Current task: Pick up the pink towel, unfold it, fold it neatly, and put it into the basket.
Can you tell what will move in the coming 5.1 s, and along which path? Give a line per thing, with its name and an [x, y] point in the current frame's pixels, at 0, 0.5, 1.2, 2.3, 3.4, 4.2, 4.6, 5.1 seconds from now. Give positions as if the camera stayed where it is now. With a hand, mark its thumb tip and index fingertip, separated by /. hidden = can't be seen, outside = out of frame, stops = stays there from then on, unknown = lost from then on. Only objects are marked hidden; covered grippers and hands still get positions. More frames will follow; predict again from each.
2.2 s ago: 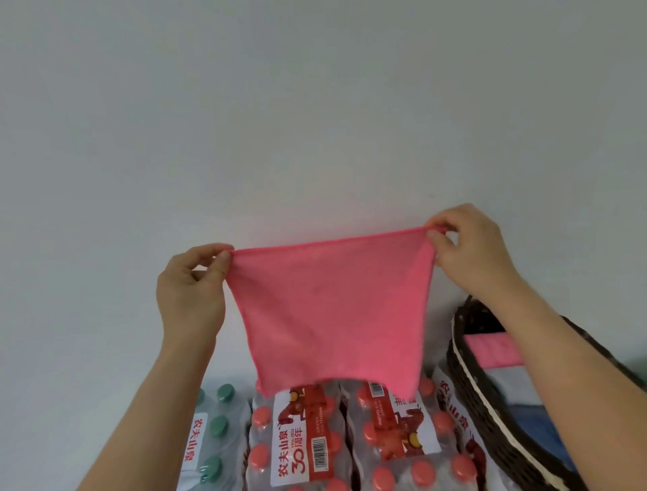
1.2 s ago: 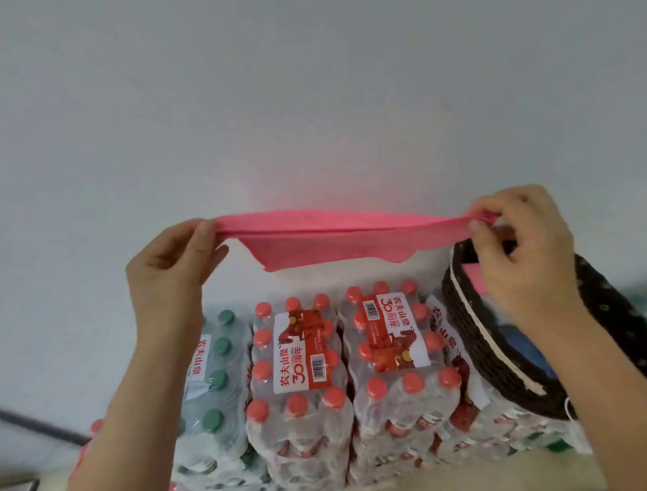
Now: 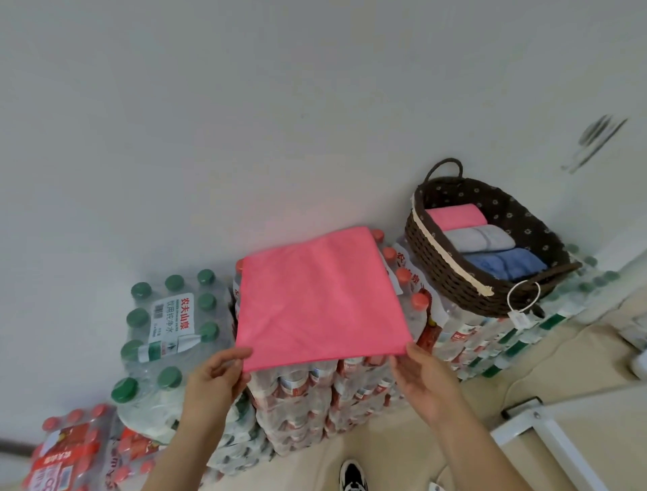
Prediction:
pink towel: [318, 301] [319, 299] [325, 272] [337, 294] [298, 268] [308, 265] stops
left hand: [239, 363]/[250, 353] [249, 367]/[258, 354] [293, 266]/[308, 254] [321, 258]/[337, 240] [209, 304]/[208, 301] [242, 318]/[248, 303] [245, 303]/[243, 309] [240, 298]/[232, 293]
right hand: [401, 343]/[394, 340] [389, 339]/[390, 338] [338, 265]/[340, 252] [322, 266]/[319, 261] [381, 171]/[369, 177] [394, 273]/[382, 268] [382, 275]/[383, 273] [387, 270]/[379, 260]

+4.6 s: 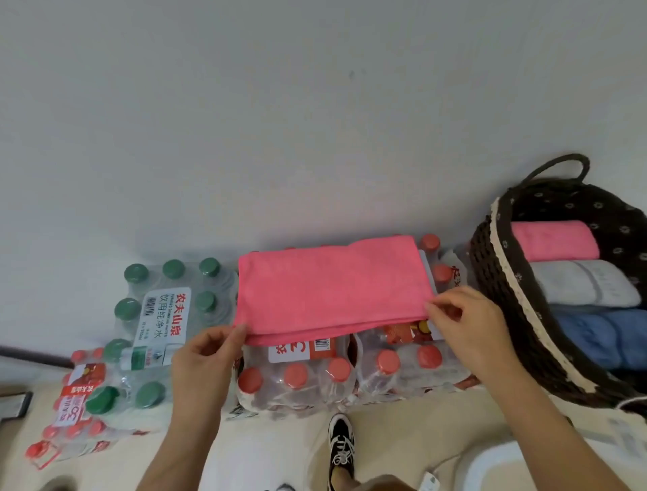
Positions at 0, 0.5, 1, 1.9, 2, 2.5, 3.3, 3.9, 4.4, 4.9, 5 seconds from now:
pink towel: [334, 290] [333, 291] [335, 291] [335, 289] [337, 290] [334, 289] [240, 321] [239, 318] [244, 320] stops
left hand: [244, 325]/[241, 332] [239, 318]/[230, 310] [251, 331]/[238, 299] [244, 264]/[236, 260] [254, 268]/[236, 262] [264, 284]/[255, 301] [171, 335]/[171, 295] [155, 357]/[140, 346] [144, 351]/[141, 340] [166, 341]/[161, 341] [164, 336]/[158, 325]
right hand: [428, 309]/[429, 306] [436, 302]/[428, 289] [429, 295]/[427, 270] [396, 248]/[400, 244] [395, 247]/[399, 238] [402, 255]/[412, 259] [221, 316]/[237, 272] [211, 376]/[209, 356] [226, 359]/[231, 344] [252, 333]/[265, 287] [252, 333]/[264, 287]

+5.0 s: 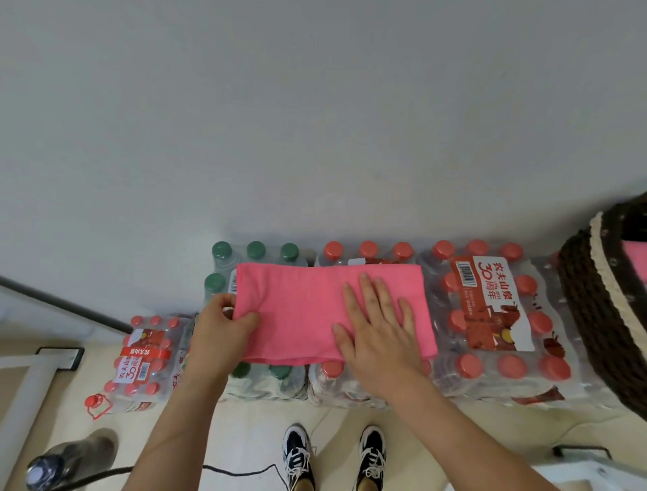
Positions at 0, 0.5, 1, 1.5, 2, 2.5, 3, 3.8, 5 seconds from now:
pink towel: [332, 312] [381, 285] [383, 305] [377, 302] [389, 346] [383, 343] [392, 347] [378, 309] [378, 308]
left hand: [257, 313]/[251, 301] [382, 307]/[371, 247] [375, 359]/[375, 314] [367, 364]/[384, 315] [365, 296]/[364, 278] [380, 279]/[368, 279] [384, 295]/[371, 286] [347, 354]/[350, 319] [355, 291]/[342, 277]
right hand: [338, 320]/[350, 277] [382, 267]/[358, 273] [410, 294]/[398, 275] [414, 298]/[419, 266] [405, 305]/[399, 281] [420, 310]/[413, 278] [397, 326]/[407, 276] [415, 346]/[401, 339] [398, 297]/[400, 277]

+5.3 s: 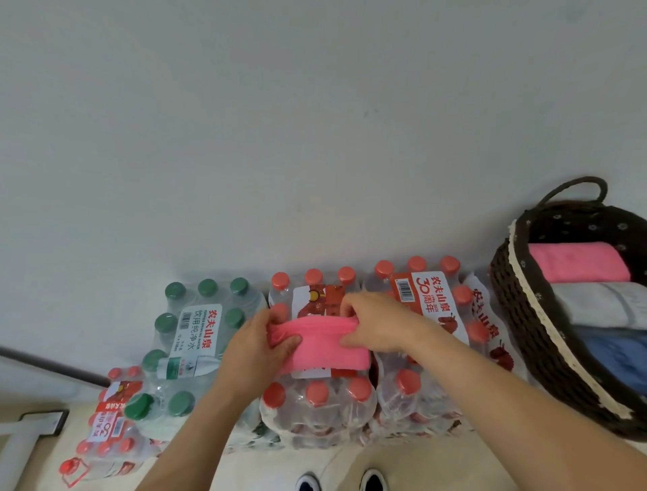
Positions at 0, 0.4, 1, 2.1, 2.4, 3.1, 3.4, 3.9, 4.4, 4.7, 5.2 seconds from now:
pink towel: [319, 344] [304, 334] [306, 349] [635, 264] [607, 263] [592, 266] [608, 264] [581, 257] [631, 260] hidden hidden
left hand: [299, 335]/[289, 316] [272, 368]/[277, 339] [288, 363]/[274, 338] [597, 249]/[609, 247] [577, 247]/[576, 243] [590, 292]/[569, 263] [616, 272]/[565, 269] [582, 275]/[568, 267] [607, 243]/[580, 245] [485, 253]/[488, 262] outside
right hand: [337, 339]/[339, 317] [340, 356]/[324, 325] [321, 357]/[340, 326] outside [629, 257]/outside [633, 287]/[629, 278] [624, 278]/[642, 289] [599, 291]/[619, 281] [612, 214]/[600, 214] [500, 235]/[489, 237] outside

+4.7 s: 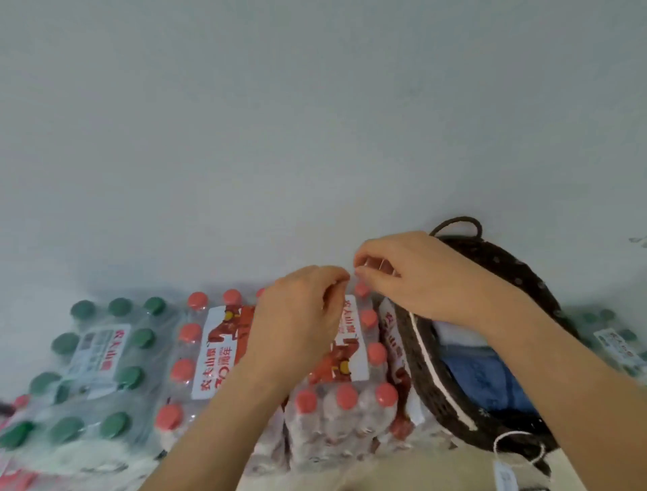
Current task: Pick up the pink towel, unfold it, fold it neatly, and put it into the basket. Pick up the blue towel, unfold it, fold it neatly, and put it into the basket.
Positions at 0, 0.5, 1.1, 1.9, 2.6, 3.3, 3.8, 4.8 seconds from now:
left hand: [346, 281]/[353, 289] outside unknown
right hand: [360, 265]/[357, 267] outside outside unknown

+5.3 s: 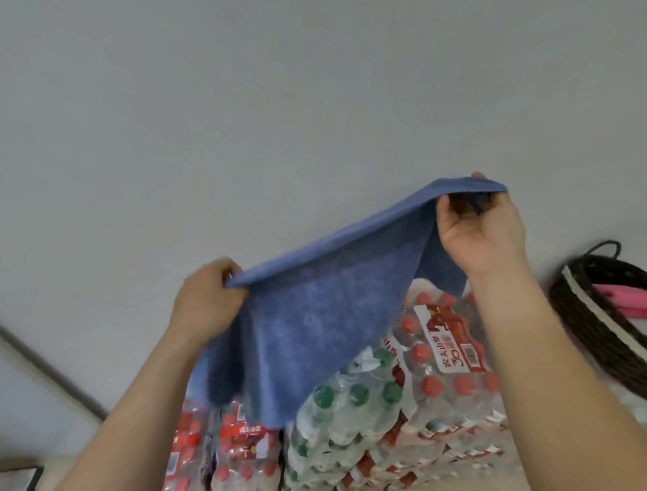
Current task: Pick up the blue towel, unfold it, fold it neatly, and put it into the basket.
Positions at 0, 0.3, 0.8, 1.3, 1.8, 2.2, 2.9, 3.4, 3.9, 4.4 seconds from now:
blue towel: [329, 294] [455, 230] [427, 326] [422, 350] [415, 338] [425, 333] [452, 318] [465, 322] [455, 330] [466, 335]
left hand: [234, 297]/[234, 298] [313, 255]/[322, 246] [377, 366]/[367, 375] [376, 414]/[358, 437] [477, 310]/[479, 314] [494, 289]/[479, 294] [515, 281]/[507, 294] [535, 298]/[540, 304] [550, 400]/[556, 366] [569, 371]/[571, 366]
right hand: [472, 178]/[466, 178] [564, 195]/[558, 192] [549, 360]/[536, 347] [558, 383]/[549, 372] [515, 319]/[526, 334] [517, 324]/[532, 337] [540, 323]/[536, 327] [563, 367]/[564, 342] [574, 375]/[569, 354] [572, 364]/[557, 351]

